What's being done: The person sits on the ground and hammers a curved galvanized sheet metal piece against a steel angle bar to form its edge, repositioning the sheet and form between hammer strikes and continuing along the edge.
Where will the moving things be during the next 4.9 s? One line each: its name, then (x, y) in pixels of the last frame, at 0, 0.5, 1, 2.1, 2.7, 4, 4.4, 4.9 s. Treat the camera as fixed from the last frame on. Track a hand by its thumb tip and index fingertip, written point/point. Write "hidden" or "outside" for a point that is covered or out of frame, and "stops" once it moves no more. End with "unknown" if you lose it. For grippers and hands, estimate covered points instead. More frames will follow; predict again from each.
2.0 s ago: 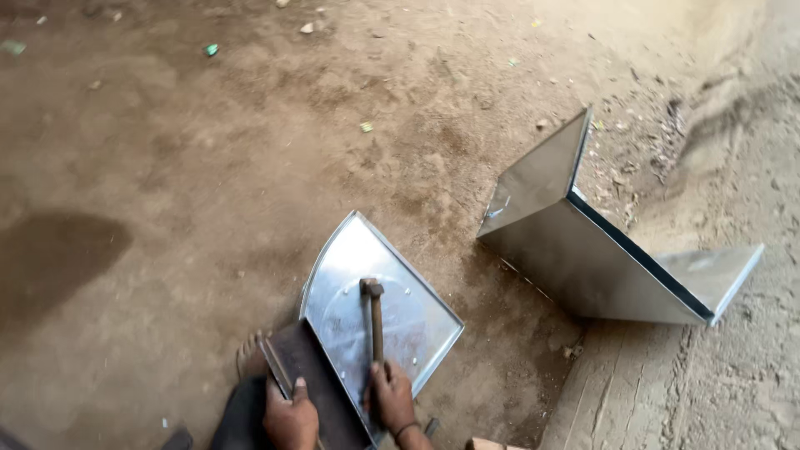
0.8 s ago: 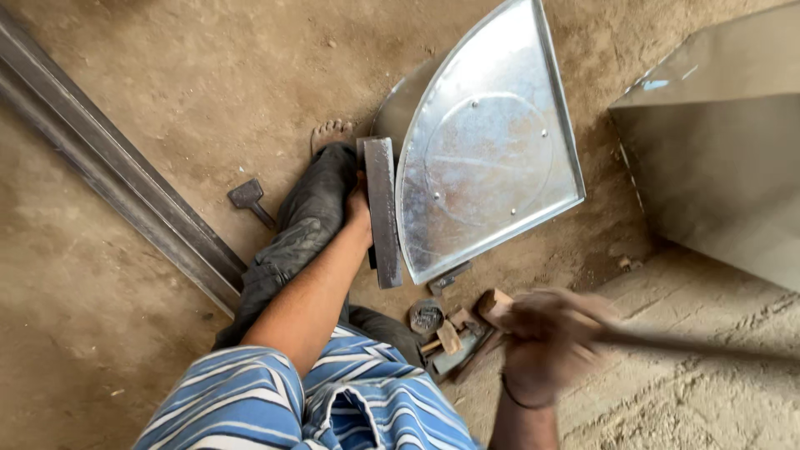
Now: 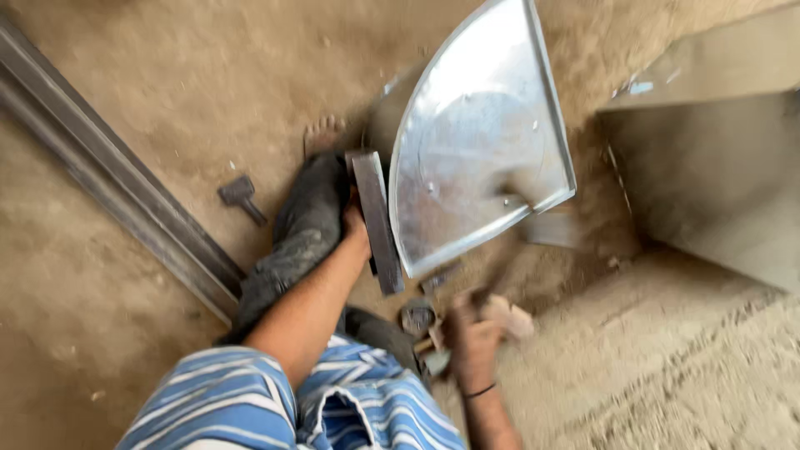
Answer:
hammer with wooden handle: (510, 250) (667, 371) (615, 440) (456, 282) (490, 293) (488, 367) (468, 334) (430, 282)
short dark steel angle bar: (376, 221) (377, 233) (378, 241) (383, 252) (383, 250) (385, 236) stops
left hand: (351, 183)/(376, 176) (355, 198)/(379, 186) (353, 209)/(377, 199) (360, 216)/(382, 204) (359, 215)/(383, 206) (363, 199)/(389, 201) (367, 195)/(387, 200) (370, 194)/(383, 203)
right hand: (454, 304)/(448, 321) (516, 340)/(492, 347) (501, 374)/(493, 367) (438, 338)/(442, 337) (457, 342)/(456, 343) (432, 351)/(424, 364) (433, 337)/(428, 345) (428, 338)/(420, 359)

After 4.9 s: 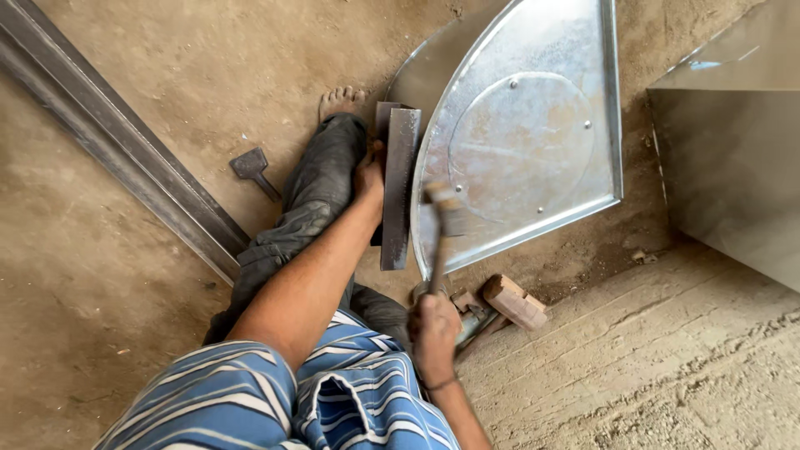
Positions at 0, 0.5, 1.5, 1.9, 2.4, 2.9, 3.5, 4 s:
hammer with wooden handle: (441, 240) (562, 335) (437, 254) (444, 252) (581, 317) (574, 442) (426, 250) (475, 244)
short dark steel angle bar: (398, 185) (402, 188) (398, 186) (396, 185) (400, 188) (398, 191) (367, 206) (394, 166)
left hand: (381, 142)/(395, 153) (387, 142)/(400, 156) (388, 144)/(395, 159) (389, 143)/(393, 156) (396, 146)/(398, 161) (394, 148)/(398, 164) (375, 172)/(389, 183) (407, 113)/(405, 136)
right hand: (436, 299)/(425, 319) (470, 334)/(446, 332) (429, 299)/(414, 326) (435, 303)/(419, 323) (476, 336)/(443, 343) (483, 362)/(451, 355) (400, 307)/(393, 316) (420, 297)/(406, 311)

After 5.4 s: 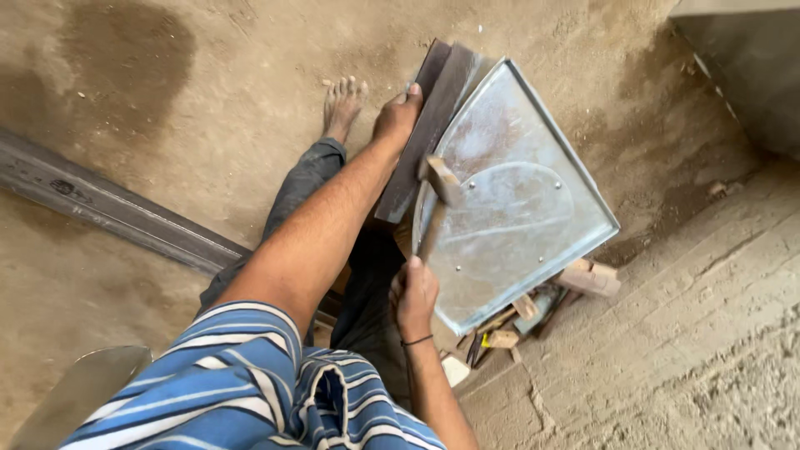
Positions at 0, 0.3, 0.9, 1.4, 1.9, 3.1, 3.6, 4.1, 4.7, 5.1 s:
hammer with wooden handle: (436, 215) (523, 340) (577, 230) (617, 381) (458, 160) (490, 142) (444, 201) (506, 216) (491, 179) (504, 212)
short dark steel angle bar: (426, 131) (433, 126) (440, 116) (454, 102) (459, 97) (468, 101) (460, 105) (445, 101) (443, 108) (432, 121)
left hand: (412, 88)/(413, 98) (421, 78)/(421, 98) (438, 64)/(423, 93) (451, 53)/(452, 80) (456, 49)/(446, 65) (470, 50)/(461, 70) (466, 45)/(458, 72) (450, 46)/(451, 80) (451, 56)/(452, 89) (450, 58)/(452, 89)
right hand: (432, 269)/(419, 289) (439, 285)/(432, 287) (494, 274)/(453, 271) (523, 336)/(489, 288) (439, 217)/(417, 245) (446, 213)/(419, 226) (411, 240)/(389, 255) (459, 241)/(429, 238) (449, 225)/(416, 230) (457, 233)/(424, 232)

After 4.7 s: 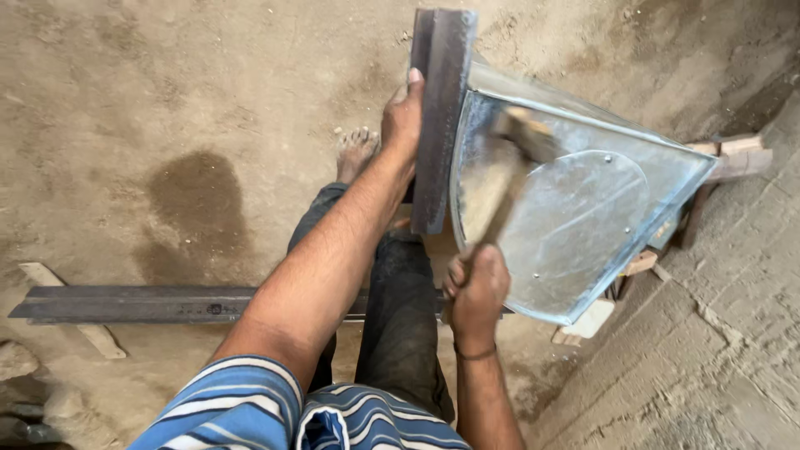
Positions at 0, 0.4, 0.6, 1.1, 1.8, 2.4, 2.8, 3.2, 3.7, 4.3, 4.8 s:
hammer with wooden handle: (510, 188) (534, 221) (498, 184) (568, 223) (488, 205) (504, 220) (501, 215) (547, 230) (495, 232) (502, 248) (559, 257)
short dark steel angle bar: (439, 119) (435, 137) (431, 135) (436, 151) (429, 156) (433, 169) (427, 167) (435, 176) (428, 182) (438, 192) (449, 213)
left hand: (419, 72)/(438, 93) (419, 76)/(439, 94) (413, 79)/(436, 88) (416, 101)/(435, 116) (414, 110)/(437, 124) (404, 127)/(435, 136) (404, 140)/(429, 138) (407, 153)/(431, 153) (410, 166)/(432, 159) (415, 179)/(439, 171) (432, 202)/(451, 191)
right hand: (487, 254)/(462, 265) (495, 268)/(468, 269) (486, 252)/(464, 269) (503, 257)/(472, 266) (491, 274)/(469, 282) (496, 280)/(480, 291) (499, 281)/(485, 295) (516, 292)/(497, 299) (508, 286)/(500, 304) (523, 298)/(514, 314) (546, 312)/(532, 325)

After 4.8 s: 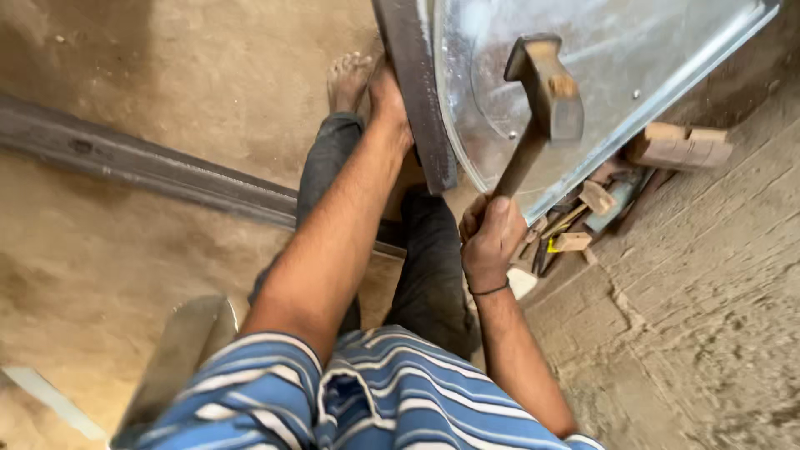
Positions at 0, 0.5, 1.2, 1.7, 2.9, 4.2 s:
hammer with wooden handle: (532, 135) (491, 116) (511, 140) (497, 170) (573, 204) (576, 182)
short dark steel angle bar: (415, 85) (416, 83) (425, 104) (430, 116) (455, 147) (469, 161)
left hand: (398, 62)/(424, 56) (398, 59)/(425, 58) (403, 84)/(427, 78) (406, 101)/(430, 87) (430, 137)/(453, 118) (446, 148)/(466, 128)
right hand: (498, 199)/(474, 220) (498, 190)/(485, 213) (516, 214)/(505, 231) (528, 219)/(523, 236) (575, 240)/(564, 240) (599, 232)/(598, 238)

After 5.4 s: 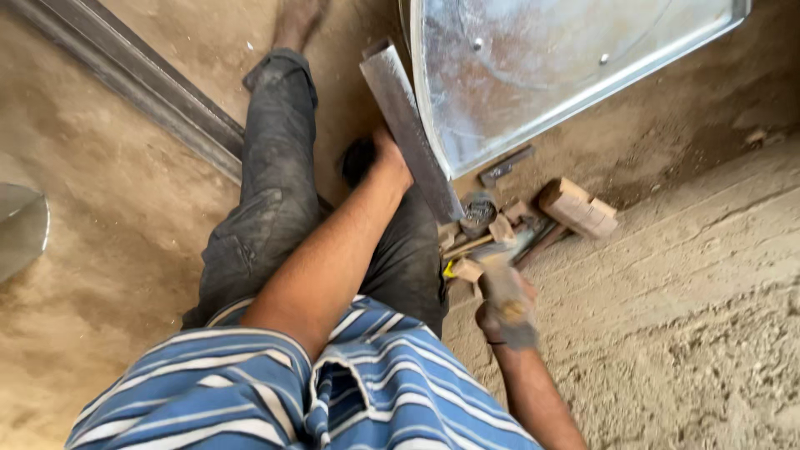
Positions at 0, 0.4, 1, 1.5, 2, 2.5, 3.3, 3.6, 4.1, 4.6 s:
hammer with wooden handle: (506, 300) (481, 237) (514, 264) (448, 104) (604, 205) (457, 33) (626, 6) outside (629, 69) outside
short dark steel angle bar: (411, 131) (407, 122) (412, 78) (416, 36) (422, 20) outside outside outside outside outside
left hand: (388, 96)/(418, 81) (387, 93)/(417, 81) (383, 30)/(424, 45) outside/(410, 0) outside outside outside outside outside outside
right hand: (481, 272)/(481, 266) (461, 260)/(462, 257) (450, 243)/(439, 242) (437, 184)/(429, 213) (466, 174)/(441, 186) (427, 119)/(414, 155) (483, 81)/(433, 101) (478, 48)/(426, 79) outside/(441, 22) outside

